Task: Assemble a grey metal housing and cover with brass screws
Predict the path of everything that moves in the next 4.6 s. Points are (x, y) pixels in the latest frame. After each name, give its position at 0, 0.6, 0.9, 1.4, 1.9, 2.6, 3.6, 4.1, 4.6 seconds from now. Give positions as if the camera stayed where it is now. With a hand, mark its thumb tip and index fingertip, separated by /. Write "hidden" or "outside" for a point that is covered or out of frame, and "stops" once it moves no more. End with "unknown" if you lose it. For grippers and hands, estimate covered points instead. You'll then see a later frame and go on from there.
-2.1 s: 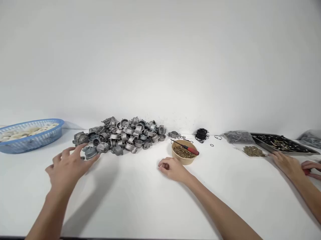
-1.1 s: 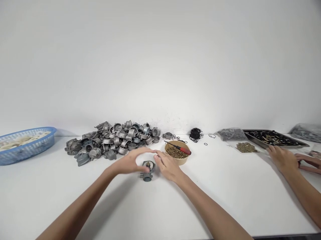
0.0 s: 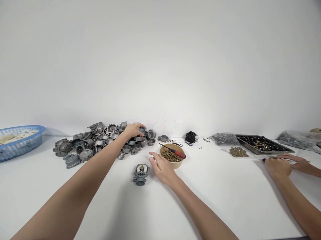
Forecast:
grey metal cover: (142, 131) (141, 128) (139, 127) (140, 155) (146, 155) (137, 166) (139, 169) stops
left hand: (143, 135)/(145, 128) (143, 130)/(143, 124) (141, 131)/(142, 123) (143, 164)/(151, 162) (146, 173)/(141, 159) (138, 180)/(146, 159) stops
right hand: (152, 157)/(149, 153) (152, 157)/(150, 153) (152, 156)/(150, 150) (145, 165)/(147, 149) (149, 161)/(154, 151) (144, 170)/(145, 160) (159, 159)/(165, 164) (163, 161)/(168, 168) (164, 162)/(164, 166)

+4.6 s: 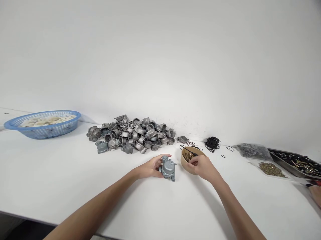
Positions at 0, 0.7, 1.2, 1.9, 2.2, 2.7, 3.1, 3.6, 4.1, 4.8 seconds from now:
small brass screw: hidden hidden hidden (176, 165) (175, 163) (175, 163) (175, 162) (175, 164) (173, 163) (165, 165)
left hand: (165, 179)/(170, 156) (165, 178)/(171, 156) (161, 176)/(168, 149) (176, 170)/(179, 162) (174, 165)/(176, 164) (173, 164)/(176, 164) (173, 164)/(175, 163) (174, 165)/(175, 165) (170, 163)/(172, 161) (165, 165)/(166, 164)
right hand: (189, 163)/(189, 168) (193, 164)/(191, 163) (194, 156)/(194, 155) (178, 163)/(179, 160) (178, 163)/(178, 159) (178, 163)/(181, 159) (184, 158)/(185, 156) (178, 166)/(175, 165) (194, 154)/(192, 153) (190, 158)/(184, 159)

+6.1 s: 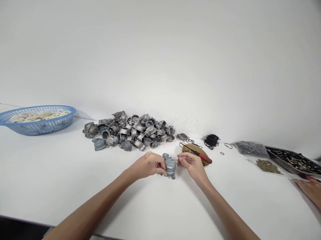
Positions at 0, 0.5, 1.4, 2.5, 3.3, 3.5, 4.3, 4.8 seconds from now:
red-handled screwdriver: (199, 155) (199, 155) (199, 155) (199, 155) (198, 154) (199, 154) (204, 142) (186, 150)
small brass screw: (166, 174) (165, 170) (163, 168) (163, 166) hidden hidden hidden hidden
small brass screw: (178, 157) (177, 160) (176, 164) (177, 166) hidden hidden hidden (175, 173)
left hand: (168, 174)/(165, 172) (165, 169)/(167, 170) (163, 167)/(164, 169) (162, 166)/(163, 167) (171, 182)/(174, 158) (172, 179)/(173, 158) (175, 181)/(179, 159) (173, 181)/(177, 159)
right hand: (179, 157)/(177, 156) (179, 157)/(178, 156) (176, 164)/(177, 165) (178, 167)/(175, 171) (199, 159)/(195, 150) (203, 158)/(196, 151) (207, 140)/(206, 137) (190, 148)/(187, 148)

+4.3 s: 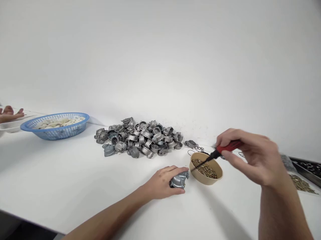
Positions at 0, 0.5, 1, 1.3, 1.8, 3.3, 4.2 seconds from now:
red-handled screwdriver: (217, 153) (197, 161) (195, 161) (195, 163) (196, 162) (196, 160) (193, 161)
left hand: (185, 194)/(189, 170) (183, 194)/(187, 169) (184, 192)/(186, 169) (182, 194)/(186, 171) (182, 193)/(187, 176) (181, 192)/(185, 175) (178, 191)/(185, 176)
right hand: (220, 151)/(220, 148) (201, 159)/(198, 158) (198, 159)/(195, 158) (195, 160)/(184, 151) (194, 161)/(184, 148) (195, 157)/(185, 144) (191, 160)/(186, 149)

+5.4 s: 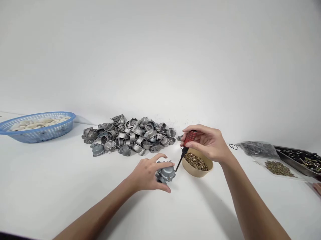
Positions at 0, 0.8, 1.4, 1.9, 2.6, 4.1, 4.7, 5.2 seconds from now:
red-handled screwdriver: (186, 148) hidden hidden hidden hidden (176, 156) hidden (180, 155)
left hand: (171, 192)/(173, 164) (169, 176)/(172, 164) stops
right hand: (187, 144)/(184, 133) (180, 150)/(172, 139) (178, 155)/(171, 142) (178, 150)/(171, 137) (179, 152)/(172, 139) (179, 152)/(173, 139) (178, 153)/(169, 141) (176, 150)/(173, 140)

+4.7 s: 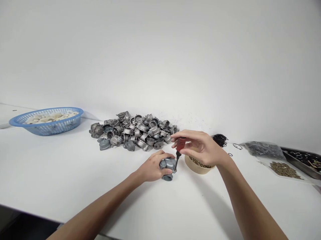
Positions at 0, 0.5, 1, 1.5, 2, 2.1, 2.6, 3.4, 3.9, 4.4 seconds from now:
grey metal housing: (168, 173) (167, 173) (168, 173) (168, 172) (168, 171) (168, 171) (166, 168) (172, 171) (207, 155) (243, 159)
grey metal cover: (169, 163) (169, 163) (170, 163) (169, 162) (169, 162) (169, 161) (168, 162) (173, 166) (210, 150) (245, 154)
red-handled screwdriver: (179, 151) (188, 149) (181, 150) (171, 149) (170, 147) (172, 148) (209, 149) (218, 165) stops
left hand: (171, 171)/(174, 159) (170, 170)/(174, 158) (171, 170)/(173, 158) (171, 169)/(173, 158) (170, 168)/(171, 157) (170, 168)/(171, 157) (170, 176)/(170, 149) (167, 180)/(169, 170) (167, 177)/(169, 165) (167, 175)/(170, 168)
right hand: (182, 149)/(173, 138) (179, 147)/(177, 137) (180, 149)/(178, 135) (178, 148)/(174, 131) (177, 148)/(178, 134) (178, 147)/(179, 134) (209, 148)/(215, 148) (177, 178)/(176, 154) (202, 158)/(209, 140) (236, 155)/(248, 149)

